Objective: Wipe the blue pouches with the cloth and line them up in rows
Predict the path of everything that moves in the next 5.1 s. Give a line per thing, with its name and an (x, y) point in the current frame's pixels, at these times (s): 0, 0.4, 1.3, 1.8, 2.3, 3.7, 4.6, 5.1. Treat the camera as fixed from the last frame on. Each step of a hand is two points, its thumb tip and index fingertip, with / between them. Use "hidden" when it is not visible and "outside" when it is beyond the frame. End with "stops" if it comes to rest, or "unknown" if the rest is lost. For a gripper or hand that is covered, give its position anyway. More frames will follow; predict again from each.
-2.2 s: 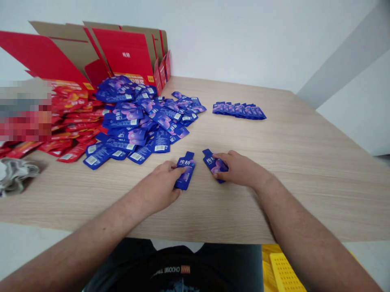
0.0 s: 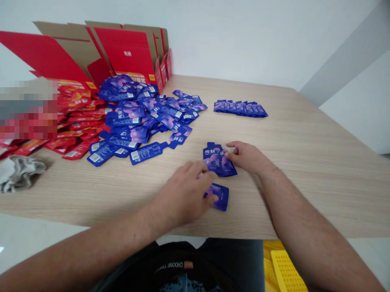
blue pouch: (216, 195) (212, 208) (207, 160) (203, 158) stops
blue pouch: (179, 136) (179, 136) (179, 136) (181, 132) (183, 135) (193, 160) stops
blue pouch: (177, 127) (177, 127) (177, 127) (177, 127) (177, 127) (185, 134) (182, 143) (187, 161)
left hand: (212, 192)/(214, 174) (215, 243)/(225, 207) (194, 165)/(212, 160) (186, 149)/(191, 144) (184, 144)/(183, 132) (180, 135)/(182, 125) (178, 144)/(180, 142) (169, 165)/(174, 165)

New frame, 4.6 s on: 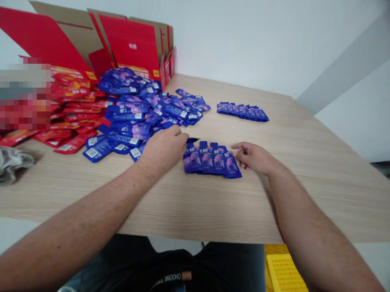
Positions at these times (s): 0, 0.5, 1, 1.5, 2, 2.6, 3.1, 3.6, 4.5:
blue pouch: (189, 142) (195, 160) (203, 161) stops
blue pouch: (138, 151) (138, 151) (149, 146) (176, 155) (190, 161) (189, 153) (189, 156) (179, 158) (185, 156)
left hand: (183, 143)/(184, 141) (173, 164)/(177, 165) (148, 154)/(149, 147) (177, 158)/(175, 148) (183, 159)/(178, 143) (196, 171)/(200, 158) (194, 181)/(198, 153) (176, 174)/(186, 154) (189, 171)/(191, 154)

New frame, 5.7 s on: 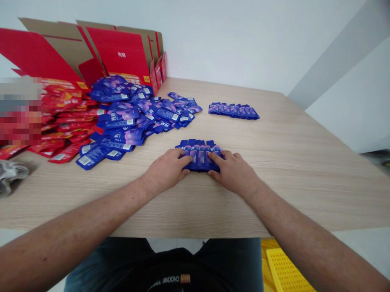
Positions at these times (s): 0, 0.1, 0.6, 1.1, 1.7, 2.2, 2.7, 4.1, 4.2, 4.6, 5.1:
blue pouch: (217, 156) (219, 154) (244, 149) (276, 144) (290, 137) (296, 142) (297, 139) hidden hidden hidden hidden
blue pouch: (209, 157) (212, 156) (238, 149) (272, 142) (287, 135) (291, 136) (292, 134) hidden hidden hidden hidden
blue pouch: (202, 157) (205, 156) (234, 149) (270, 141) (284, 132) (286, 133) (286, 132) hidden hidden hidden hidden
blue pouch: (194, 157) (198, 155) (231, 145) (271, 135) (287, 126) (285, 127) (286, 126) hidden hidden hidden hidden
blue pouch: (185, 152) (188, 150) (217, 142) (253, 134) (268, 126) (266, 128) (267, 127) (267, 124) (267, 124) (265, 122) (269, 124)
left hand: (187, 169)/(191, 160) (191, 168)/(195, 159) (222, 160)/(224, 152) (259, 149)/(259, 142) (274, 140)/(273, 134) (272, 140)/(275, 134) (273, 139)/(274, 134) (271, 137)/(271, 133) (270, 136)/(270, 133) (271, 133)/(271, 132) (267, 135)/(271, 132)
right hand: (209, 171)/(209, 153) (211, 170)/(212, 152) (238, 162)/(239, 147) (272, 152)/(272, 140) (284, 146)/(290, 130) (295, 147)/(298, 143) (295, 144)/(294, 133) (268, 141)/(274, 126) stops

